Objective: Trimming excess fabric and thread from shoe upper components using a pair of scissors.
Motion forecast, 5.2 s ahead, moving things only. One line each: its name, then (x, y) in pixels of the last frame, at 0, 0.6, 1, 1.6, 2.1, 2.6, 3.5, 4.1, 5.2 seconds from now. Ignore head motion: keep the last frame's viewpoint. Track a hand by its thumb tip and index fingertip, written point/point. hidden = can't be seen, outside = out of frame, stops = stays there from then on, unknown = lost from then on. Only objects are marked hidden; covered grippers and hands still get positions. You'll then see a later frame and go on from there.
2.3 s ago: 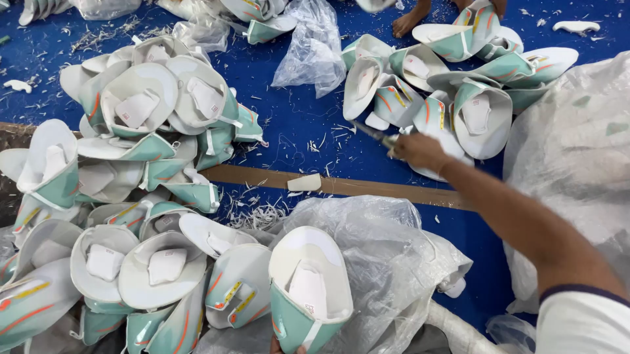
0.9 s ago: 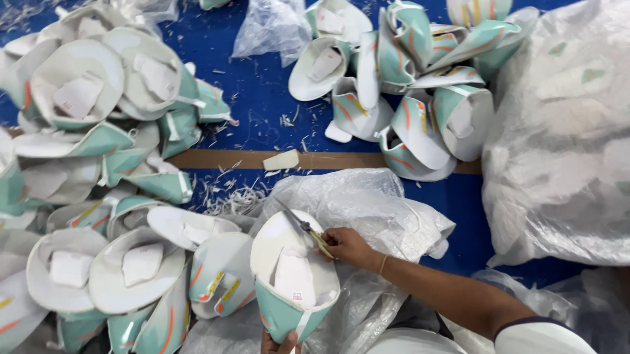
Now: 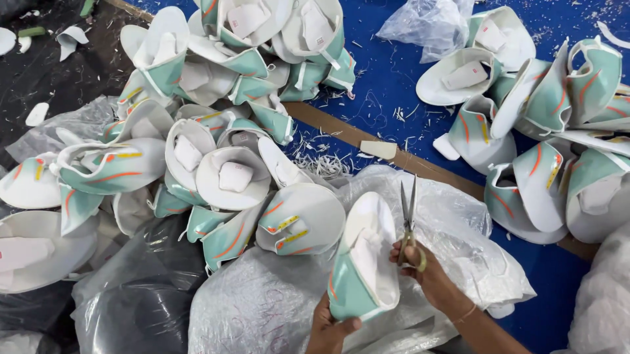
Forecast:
scissors with brass handles: (408, 228) (405, 232) (411, 226) (410, 235) (404, 226) (401, 221) (373, 225) (399, 227) (429, 195)
mint and white shoe upper: (364, 258) (360, 255) (351, 245) (318, 215) (294, 228) (284, 214) (309, 234) (374, 270) (390, 289)
left hand: (360, 323)/(344, 276) (350, 327)/(345, 278) (336, 325)/(335, 284) (246, 291)/(253, 256) (191, 271)/(221, 222) (202, 272)/(219, 226) (317, 325)/(310, 296) (368, 339)/(368, 302) (365, 313)/(371, 288)
right hand: (415, 244)/(397, 248) (402, 257)/(396, 254) (404, 252)/(400, 248) (409, 248)/(401, 242) (398, 242)/(395, 241) (398, 240)/(394, 239) (363, 265)/(367, 256) (390, 265)/(393, 255) (415, 219)/(417, 214)

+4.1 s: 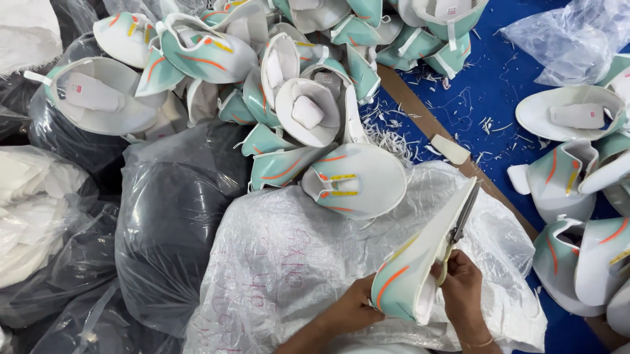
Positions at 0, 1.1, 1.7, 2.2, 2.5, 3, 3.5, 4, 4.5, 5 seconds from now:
scissors with brass handles: (456, 234) (509, 219) (404, 234) (437, 242) (416, 267) (396, 247) (404, 250) (406, 248) (405, 245) (409, 253)
mint and white shoe upper: (421, 261) (423, 284) (357, 287) (343, 277) (328, 278) (348, 288) (353, 291) (353, 289) (364, 298) (340, 295)
left hand: (387, 315)/(402, 285) (391, 293)/(403, 274) (358, 256)/(358, 237) (308, 220)/(319, 201) (281, 213)/(303, 191) (314, 218)/(321, 206) (308, 248)/(319, 238) (301, 263)/(317, 254) (326, 234)/(346, 227) (329, 233)/(351, 228)
right hand: (429, 264)/(434, 257) (481, 235)/(485, 231) (391, 269)/(396, 261) (425, 274)/(435, 260) (417, 308)/(432, 265) (416, 275)/(426, 256) (418, 271)/(430, 261) (423, 272)/(429, 266) (410, 276)/(429, 260) (412, 274)/(434, 273)

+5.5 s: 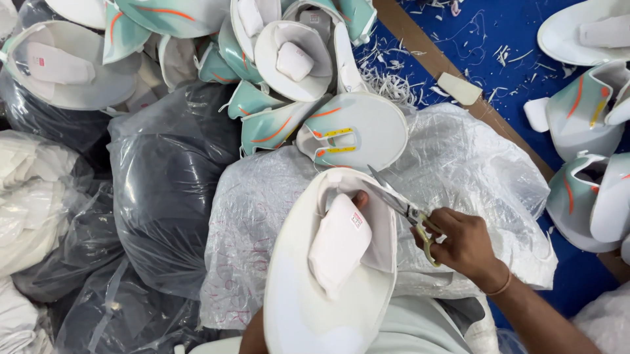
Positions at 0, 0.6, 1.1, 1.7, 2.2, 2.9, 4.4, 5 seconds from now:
scissors with brass handles: (411, 213) (403, 216) (409, 208) (410, 212) (423, 201) (368, 228) (529, 161) (523, 172)
mint and white shoe upper: (332, 261) (340, 257) (346, 257) (317, 260) (293, 247) (314, 234) (412, 149) (421, 180)
left hand: (329, 194)/(353, 186) (309, 237)/(330, 228) (309, 234)/(327, 224) (310, 234)/(327, 223) (324, 188)/(342, 175) (394, 194)/(412, 199) (386, 227)/(374, 208) (356, 160)/(362, 139)
right hand: (415, 235)/(432, 231) (407, 233)/(429, 230) (410, 232)/(437, 211) (406, 240)/(430, 225) (411, 233)/(428, 227) (381, 245)/(382, 223) (447, 188)/(452, 156) (463, 205)/(453, 168)

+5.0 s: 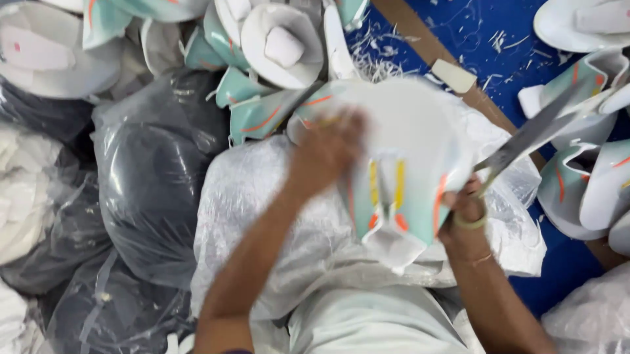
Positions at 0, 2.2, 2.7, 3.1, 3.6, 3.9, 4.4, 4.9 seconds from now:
scissors with brass handles: (499, 160) (449, 218) stops
mint and white shoe upper: (406, 172) hidden (379, 133) (381, 193) (382, 170) (368, 164) (359, 143) (363, 163)
mint and white shoe upper: (606, 185) (607, 153) outside (550, 194) (545, 143) (454, 135) (441, 107) (427, 142)
mint and white shoe upper: (561, 189) (561, 189) (561, 189) (561, 189) (561, 189) (561, 189) (559, 133) (596, 100)
right hand: (447, 196)/(438, 159) (534, 183)/(579, 156) outside (441, 234)/(438, 215) (464, 174)/(432, 173) (458, 130)/(459, 120) (550, 140)/(546, 137) (465, 168)/(472, 145)

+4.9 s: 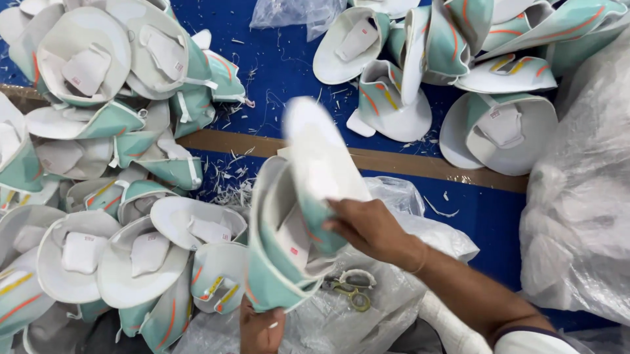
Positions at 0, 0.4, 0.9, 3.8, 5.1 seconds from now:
mint and white shoe upper: (271, 270) (276, 287) (249, 298) hidden (194, 338)
mint and white shoe upper: (287, 236) (286, 261) (258, 280) hidden (199, 316)
mint and white shoe upper: (323, 177) (315, 208) (275, 218) hidden (201, 299)
mint and white shoe upper: (510, 132) (510, 132) (502, 139) hidden (207, 274)
mint and white shoe upper: (414, 54) (414, 54) (414, 54) (325, 190) (225, 217)
mint and white shoe upper: (393, 103) (393, 103) (393, 103) (393, 103) (367, 87)
white shoe tongue piece: (360, 124) (360, 124) (360, 124) hidden (336, 189)
left hand: (278, 312)/(269, 271) (274, 316)/(266, 270) (245, 319)/(246, 278) unknown
right hand: (324, 239)/(318, 216) (363, 155)/(357, 146) (486, 108)/(487, 109) (313, 177)/(275, 158) (347, 171)/(344, 163)

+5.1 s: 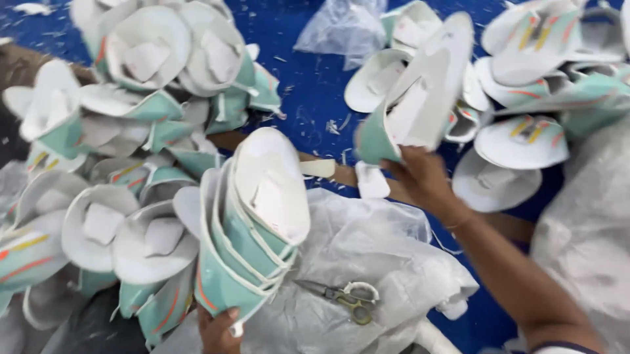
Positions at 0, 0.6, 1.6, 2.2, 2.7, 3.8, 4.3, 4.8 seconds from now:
mint and white shoe upper: (226, 285) (305, 276) (549, 275) stops
mint and white shoe upper: (236, 265) (318, 257) (544, 253) stops
mint and white shoe upper: (244, 248) (331, 241) (539, 230) stops
mint and white shoe upper: (252, 228) (341, 226) (529, 215) stops
mint and white shoe upper: (268, 189) (348, 206) (514, 212) stops
mint and white shoe upper: (418, 93) (377, 181) (469, 231) stops
mint and white shoe upper: (522, 142) (522, 142) (529, 138) (501, 134) (398, 215) (358, 226) (314, 229) (306, 228)
mint and white shoe upper: (495, 182) (495, 182) (495, 182) (495, 182) (495, 182) (414, 209) (349, 189) (341, 196)
mint and white shoe upper: (463, 120) (463, 120) (463, 120) (463, 120) (463, 120) (463, 120) (453, 125) (406, 168)
white shoe tongue piece: (371, 181) hidden (432, 132) (432, 132) (432, 132) (432, 132) hidden hidden
left hand: (233, 312)/(218, 274) (293, 293)/(292, 256) (334, 282)/(343, 271) (396, 210)/(388, 193) (344, 241)/(342, 224) (345, 253)/(335, 225) (292, 239)/(295, 222) (289, 243)/(286, 223)
right hand: (382, 169)/(380, 162) (354, 265)/(348, 236) (510, 173)/(510, 169) (585, 132)/(591, 120) (442, 168)/(438, 152) (421, 177)/(418, 167) (448, 173)/(451, 165) (450, 194)/(450, 165)

